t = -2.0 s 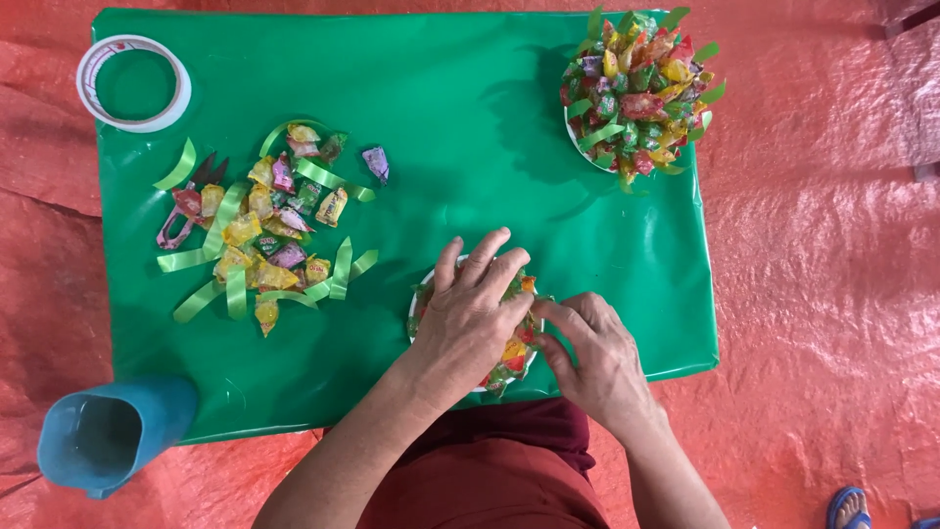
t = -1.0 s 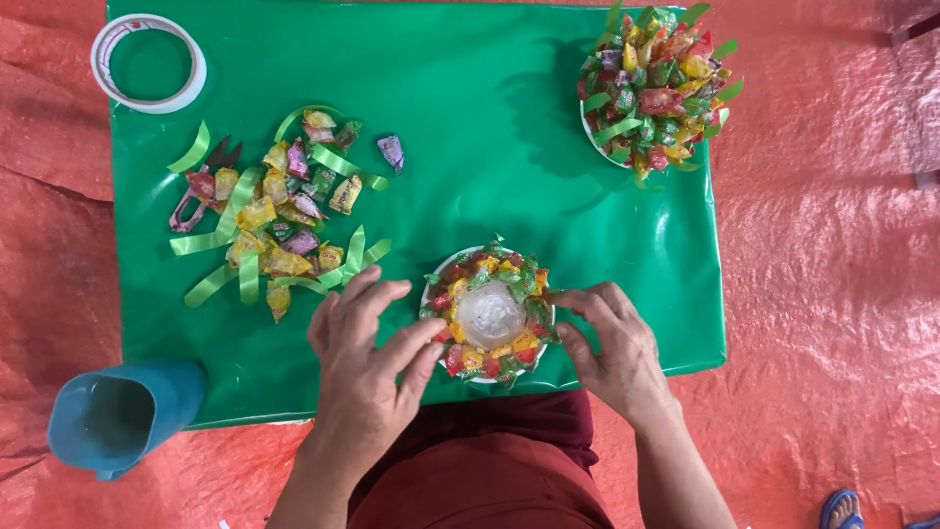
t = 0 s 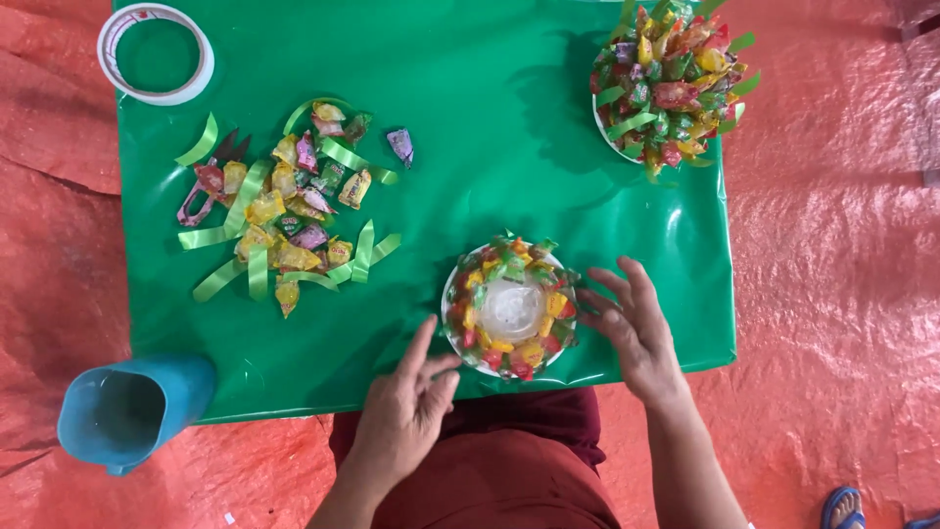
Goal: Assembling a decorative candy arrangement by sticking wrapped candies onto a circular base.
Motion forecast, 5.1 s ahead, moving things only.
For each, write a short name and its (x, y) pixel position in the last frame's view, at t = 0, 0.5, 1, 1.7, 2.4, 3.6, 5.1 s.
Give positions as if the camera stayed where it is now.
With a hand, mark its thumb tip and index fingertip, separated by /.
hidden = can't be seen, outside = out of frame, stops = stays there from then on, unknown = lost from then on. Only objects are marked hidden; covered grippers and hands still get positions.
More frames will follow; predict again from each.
candy ring on round base with clear centre: (511, 309) (531, 298) (513, 312) (513, 311) (510, 314) (509, 315) (515, 320)
left hand: (456, 382)/(430, 318) (459, 480)/(456, 444) (540, 265)/(553, 273) (532, 257)/(544, 263) (528, 253)/(538, 262) (507, 262)/(522, 262) (520, 272)/(539, 259)
right hand: (609, 312)/(621, 260) (658, 303)/(652, 287) (559, 294)/(558, 285) (560, 298)/(566, 279) (554, 273)/(564, 275) (553, 307)/(555, 288) (563, 281)/(577, 279)

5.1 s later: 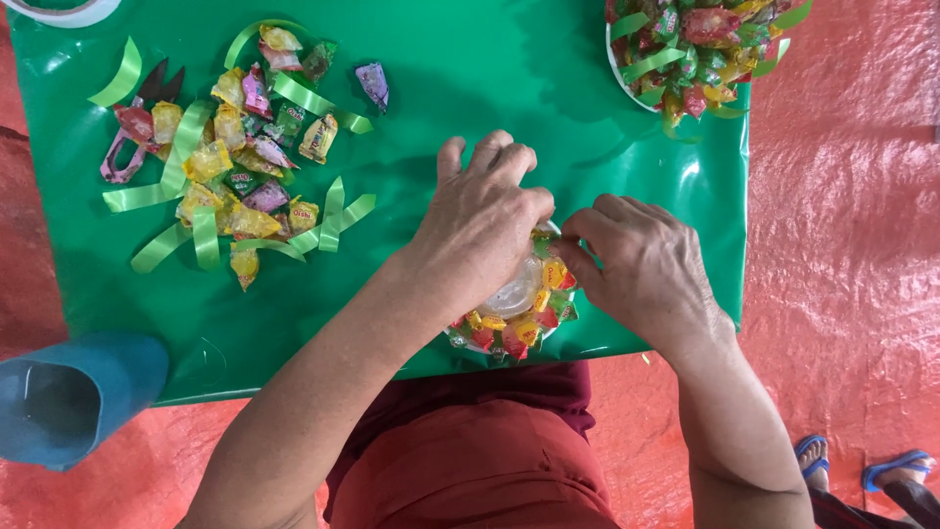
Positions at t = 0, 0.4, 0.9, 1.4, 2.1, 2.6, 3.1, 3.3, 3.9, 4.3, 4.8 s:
left hand: (511, 230)/(534, 216) (517, 224)/(532, 226) (520, 212)/(531, 216) (504, 260)/(511, 234) (477, 238)/(480, 231) (475, 239)/(479, 231) (479, 236)/(485, 228) (479, 233)/(485, 227) (479, 234)/(494, 226) (332, 298)/(321, 277) (271, 246)/(274, 226)
right hand: (561, 243)/(577, 241) (553, 240)/(568, 247) (547, 233)/(567, 247) (538, 245)/(556, 249) (544, 251)/(558, 245) (505, 233)/(510, 213) (518, 229)/(525, 232) (512, 226)/(520, 224) (527, 236)/(524, 211) (641, 262)/(638, 241) (672, 280)/(669, 273)

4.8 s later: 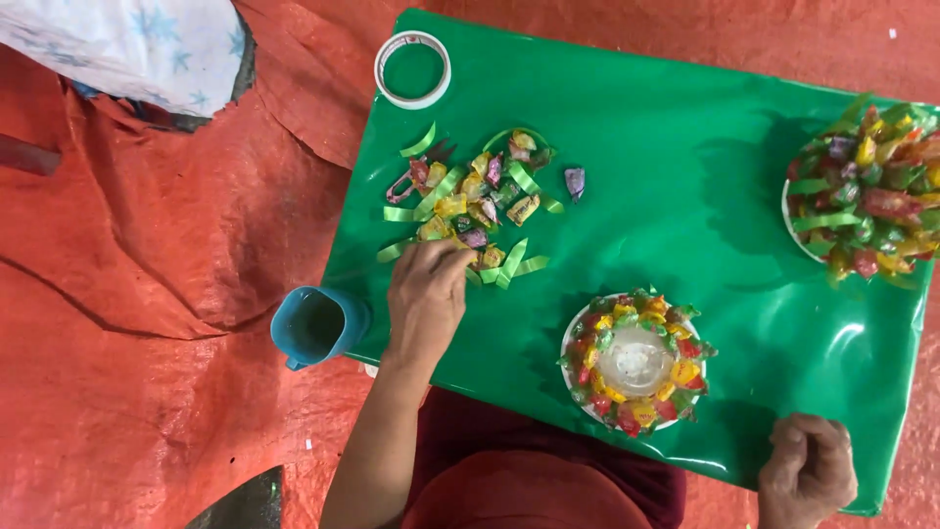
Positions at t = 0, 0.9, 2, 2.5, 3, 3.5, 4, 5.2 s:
candy ring on round base with clear centre: (634, 361) (634, 361) (634, 361) (620, 364) (629, 380) (632, 375) (629, 370) (614, 380)
light green wrapped candy: (505, 193) hidden (707, 466) (716, 441) (724, 388) (673, 402) (695, 403) (659, 344)
left hand: (461, 265)/(472, 251) (500, 241)/(503, 219) (574, 425)/(577, 397) (557, 317)/(561, 288) (548, 403)/(541, 348) (694, 428)/(721, 380) (712, 426)/(761, 375) (655, 340)/(664, 339)
right hand: (796, 435)/(793, 426) (764, 421)/(761, 414) (725, 479)/(723, 495) (744, 460)/(733, 457) (746, 403)/(742, 399) (743, 429)/(736, 415) (730, 422)/(727, 419) (671, 361)/(680, 363)

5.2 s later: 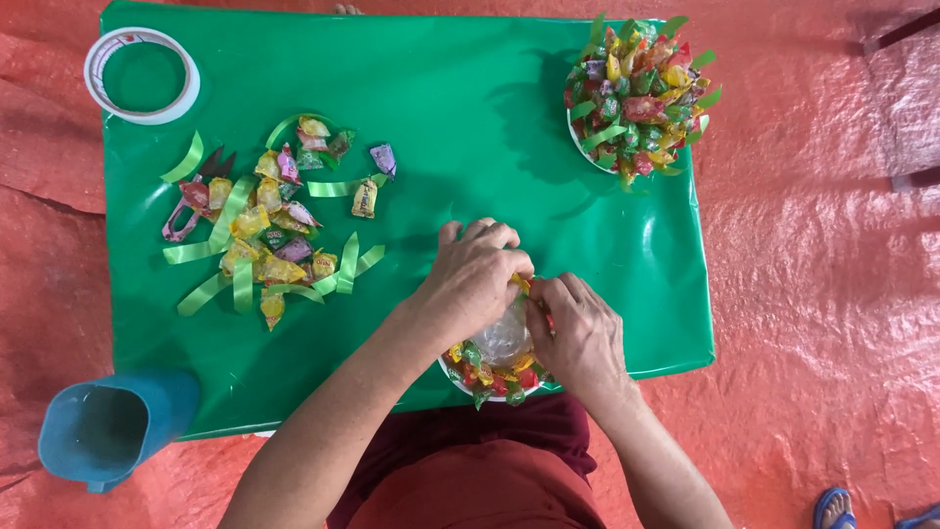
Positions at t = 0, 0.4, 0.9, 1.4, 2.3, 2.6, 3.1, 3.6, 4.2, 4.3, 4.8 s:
light green wrapped candy: (523, 285) (540, 302) (534, 302) (538, 296) hidden hidden hidden hidden hidden hidden hidden
green wrapped candy: (310, 160) (310, 160) (310, 160) (310, 160) (310, 160) (310, 160) hidden hidden (378, 326) (403, 353) (515, 422)
left hand: (513, 284)/(521, 280) (514, 288)/(520, 280) (515, 295)/(529, 277) (523, 293)/(531, 288) (520, 311)/(533, 283) (343, 219)/(346, 211) (304, 165)/(302, 171) (327, 164)/(334, 148) (366, 345)/(356, 316) (390, 376)/(382, 340) (503, 433)/(492, 415)
right hand: (528, 300)/(535, 300) (526, 312)/(541, 298) (545, 323)/(554, 313) (542, 311)/(549, 309) (613, 323)/(607, 309) (659, 323)/(654, 311) (649, 321)/(644, 311) (647, 325)/(644, 317) (650, 324)/(644, 317) (652, 325)/(648, 314) (531, 434)/(534, 410)

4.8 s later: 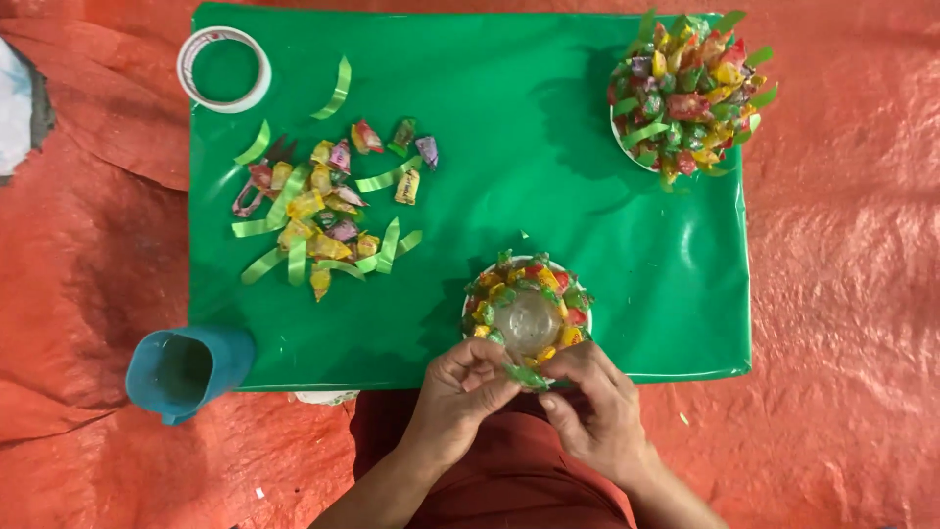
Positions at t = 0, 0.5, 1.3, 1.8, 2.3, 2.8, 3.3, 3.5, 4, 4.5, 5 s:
candy ring on round base with clear centre: (526, 319) (526, 319) (509, 320) (511, 324) (506, 325) (511, 328) (509, 323) stops
green wrapped candy: (527, 378) (600, 354) (558, 330) (566, 317) (547, 308) (550, 307) hidden hidden hidden hidden hidden
left hand: (515, 387)/(506, 369) (516, 338)/(518, 322) (552, 297)/(562, 295) (559, 295)/(559, 295) (529, 304)/(548, 292) (538, 297)/(545, 292) (520, 292)/(527, 285) (506, 325)/(499, 297) (487, 300)/(478, 300) (484, 299)/(475, 301) (479, 295)/(468, 293)
right hand: (542, 393)/(547, 371) (619, 367)/(618, 364) (567, 338)/(574, 341) (558, 327)/(563, 328) (554, 320)/(564, 320) (552, 324)/(564, 324) (559, 327)/(574, 328) (609, 330)/(608, 327) (622, 331)/(616, 331) (630, 331)/(625, 331) (635, 332)/(628, 332)

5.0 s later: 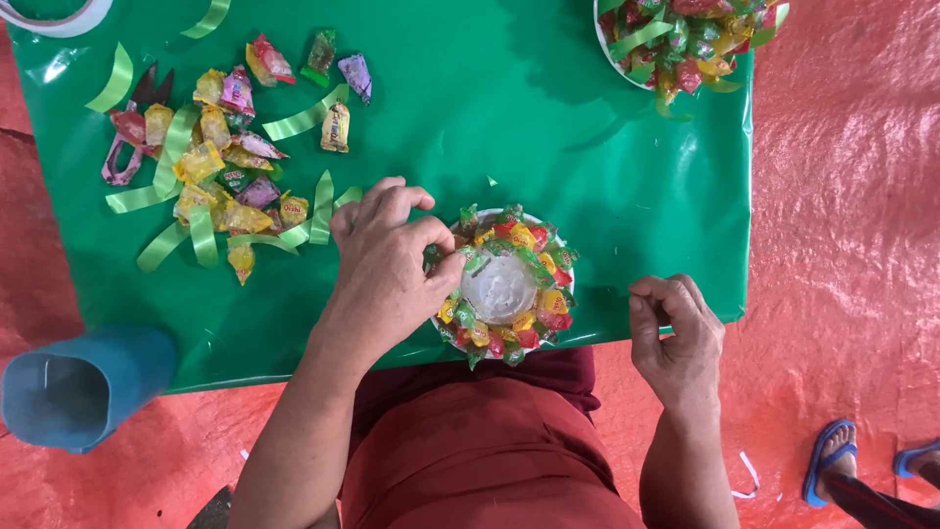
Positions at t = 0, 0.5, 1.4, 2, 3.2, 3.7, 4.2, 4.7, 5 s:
dark green wrapped candy: (320, 54) (320, 54) (320, 54) (320, 54) (320, 54) (304, 11) (521, 393) (554, 391) (557, 265)
left hand: (457, 259)/(444, 257) (438, 235)/(425, 192) (414, 321)/(401, 267) (233, 196)/(218, 158) (255, 95)/(261, 65) (297, 25)/(302, 3) (498, 398)/(507, 315) (520, 439)/(511, 361) (470, 417)/(466, 370)
right hand: (638, 288)/(631, 289) (623, 319)/(617, 295) (613, 258)/(603, 197) (642, 237)/(653, 195) (619, 232)/(611, 216) (620, 233)/(611, 219) (612, 352)/(606, 340) (592, 400)/(579, 388) (579, 272)/(571, 250)

